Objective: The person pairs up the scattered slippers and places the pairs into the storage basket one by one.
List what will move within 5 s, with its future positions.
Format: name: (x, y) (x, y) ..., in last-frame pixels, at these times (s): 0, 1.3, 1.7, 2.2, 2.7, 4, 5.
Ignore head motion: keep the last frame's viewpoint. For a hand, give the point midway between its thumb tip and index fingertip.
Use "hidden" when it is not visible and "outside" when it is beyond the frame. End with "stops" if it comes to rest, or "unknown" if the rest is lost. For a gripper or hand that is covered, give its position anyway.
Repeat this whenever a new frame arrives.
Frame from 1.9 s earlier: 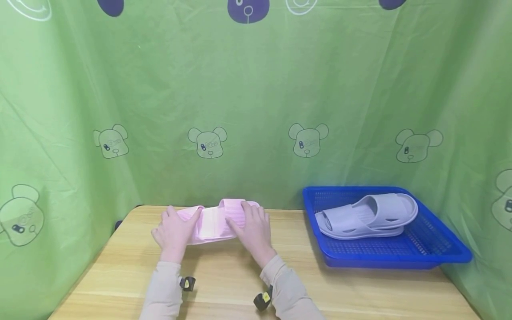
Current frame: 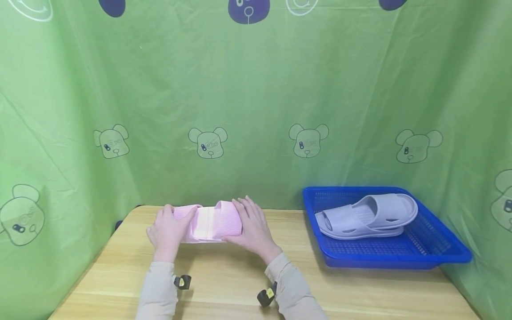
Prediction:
pink ribbed slipper: (193, 222) (196, 222) (198, 222) (200, 223) (202, 223) (206, 221) (221, 217)
pink ribbed slipper: (225, 220) (224, 221) (225, 221) (225, 222) (225, 222) (227, 221) (242, 218)
left hand: (199, 210) (206, 210) (208, 211) (211, 211) (214, 212) (219, 211) (222, 208)

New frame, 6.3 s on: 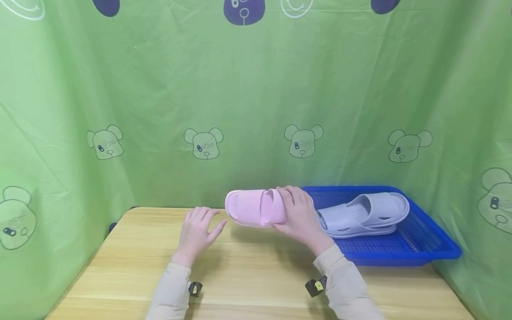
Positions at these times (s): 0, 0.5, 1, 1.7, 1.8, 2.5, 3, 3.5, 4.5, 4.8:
pink ribbed slipper: (250, 207) (264, 205) (279, 205) (298, 207) (301, 207) (313, 207) (327, 209) (341, 212) (348, 222) (349, 225)
pink ribbed slipper: (274, 207) (289, 205) (305, 205) (326, 207) (328, 207) (342, 207) (358, 209) (373, 212) (380, 221) (381, 225)
left hand: (236, 216) (243, 220) (251, 223) (262, 229) (264, 230) (277, 236) (289, 235) (299, 235) unknown
right hand: (287, 206) (301, 204) (316, 204) (337, 205) (339, 205) (353, 205) (366, 208) (381, 210) (386, 220) (386, 223)

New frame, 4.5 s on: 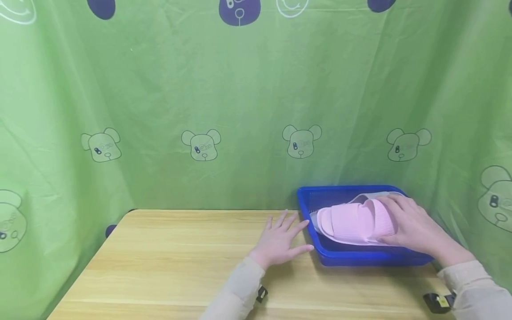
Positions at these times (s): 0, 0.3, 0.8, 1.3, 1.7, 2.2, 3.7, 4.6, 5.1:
pink ribbed slipper: (347, 221) (348, 225) (345, 232) (345, 236) (342, 236) (342, 238) stops
pink ribbed slipper: (379, 220) (380, 224) (376, 231) (374, 234) (370, 232) (369, 235) stops
right hand: (385, 219) (385, 222) (381, 228) (379, 230) (376, 228) (376, 229) (368, 225) (372, 226) (374, 226)

